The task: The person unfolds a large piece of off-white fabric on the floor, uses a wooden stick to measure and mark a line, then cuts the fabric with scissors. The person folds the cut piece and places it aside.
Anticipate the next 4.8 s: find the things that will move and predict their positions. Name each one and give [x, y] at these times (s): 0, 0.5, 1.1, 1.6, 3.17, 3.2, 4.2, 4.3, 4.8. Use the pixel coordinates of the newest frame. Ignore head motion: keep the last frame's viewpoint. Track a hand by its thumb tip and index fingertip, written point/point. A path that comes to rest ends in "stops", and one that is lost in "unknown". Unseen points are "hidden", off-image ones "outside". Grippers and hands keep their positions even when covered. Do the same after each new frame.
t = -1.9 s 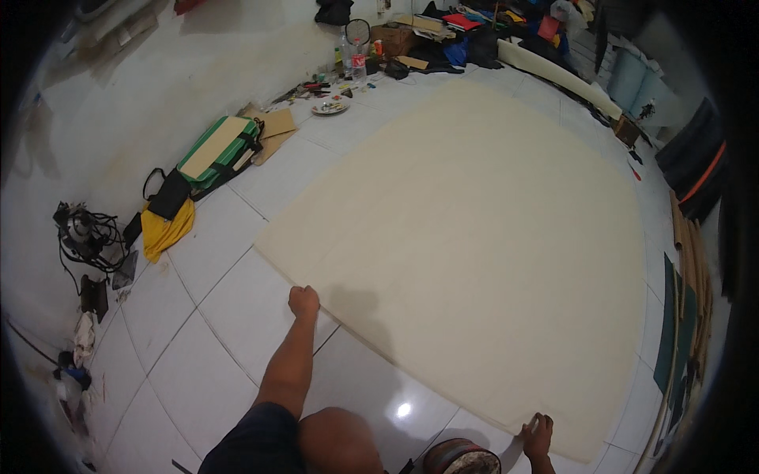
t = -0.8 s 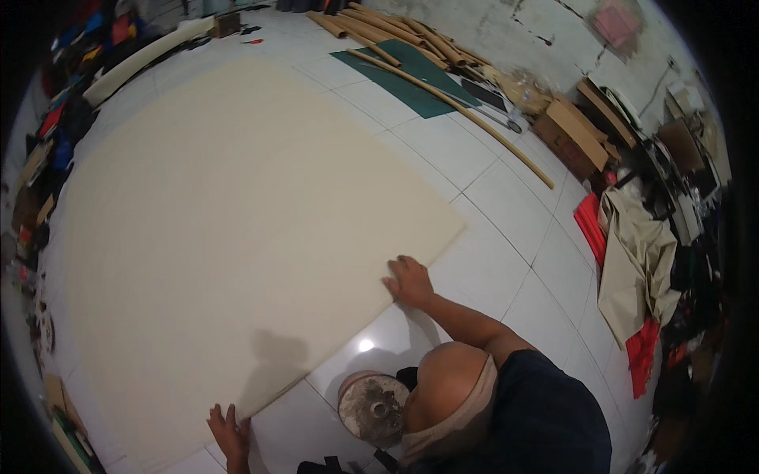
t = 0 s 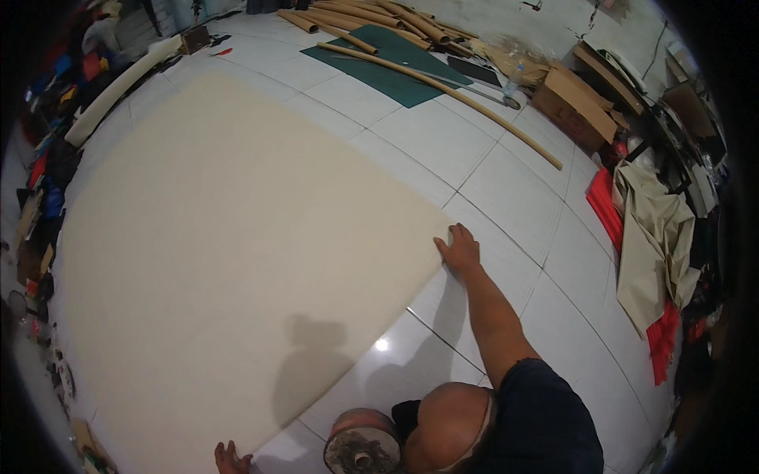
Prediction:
large off-white fabric: [225, 255] [216, 257] [204, 311] [174, 306] [190, 255] stops
red tin can: [362, 444] [362, 444] [363, 447] [287, 377] [280, 359] stops
left hand: [249, 458]/[230, 444] [256, 459]/[235, 443] [255, 453]/[235, 433] [259, 450]/[239, 429] unknown
right hand: [438, 242]/[453, 228] [442, 239]/[459, 222] [377, 459]/[368, 450] [291, 386]/[292, 375] outside outside unknown

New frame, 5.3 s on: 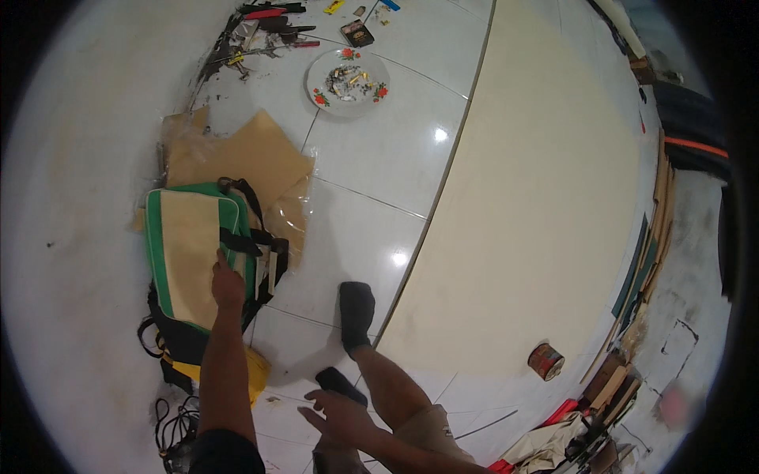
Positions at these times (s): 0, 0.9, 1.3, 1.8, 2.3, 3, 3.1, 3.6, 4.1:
green bag with beige panel: [199, 255] [295, 244] [299, 260] [305, 274] stops
left hand: [233, 273]/[218, 249] [306, 290]/[316, 264] [289, 361]/[281, 337] outside/[240, 464] outside [524, 454]/[522, 443] [529, 445]/[528, 434] [627, 393]/[626, 384] [611, 382]/[605, 380]
right hand: [303, 414]/[309, 400] [290, 396]/[293, 392] [307, 403]/[309, 395] [449, 473]/[449, 465] outside outside outside [532, 459]/[529, 463] [658, 370]/[657, 370]

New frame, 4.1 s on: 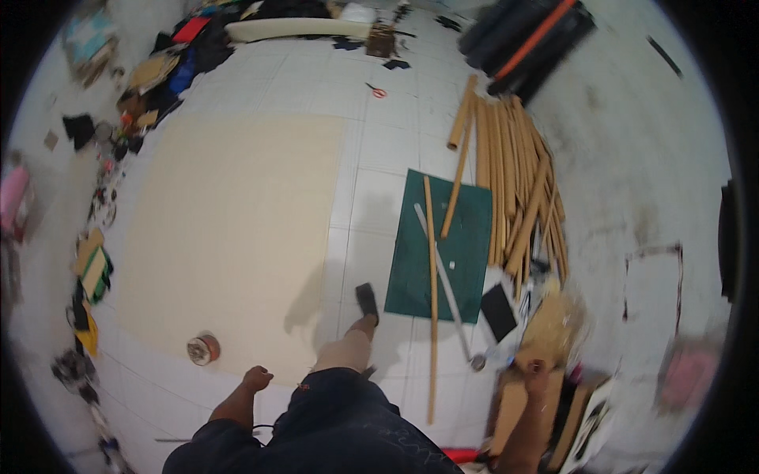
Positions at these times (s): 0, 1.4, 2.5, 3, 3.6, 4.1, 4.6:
large off-white fabric: [225, 237] [225, 237] [243, 222] [254, 211] [253, 195] [247, 197] [240, 198]
left hand: [273, 376]/[265, 373] [329, 299]/[316, 303] [327, 319]/[316, 320] [329, 307]/[319, 308] [347, 173]/[330, 167] [349, 174]/[333, 173] [305, 127]/[293, 126]
right hand: [530, 365]/[532, 364] [336, 196]/[324, 193] [340, 203]/[331, 200] [345, 176]/[341, 165] [346, 132]/[348, 124] stops

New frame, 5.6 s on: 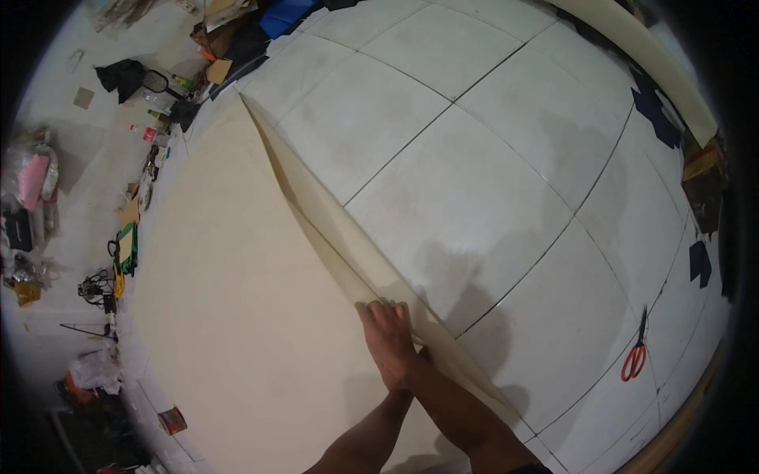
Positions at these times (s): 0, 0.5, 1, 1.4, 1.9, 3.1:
large off-white fabric: [237, 320] [239, 314] [259, 341] [263, 396] [295, 407] [231, 443]
left hand: [422, 347]/[398, 334] [424, 346]/[397, 323] [427, 339]/[396, 316] outside/[327, 467] outside outside
right hand: [369, 321]/[362, 304] [409, 285]/[416, 271] [418, 436]/[431, 420] [426, 419]/[436, 406] [412, 432]/[417, 425] [378, 471]/[369, 464]

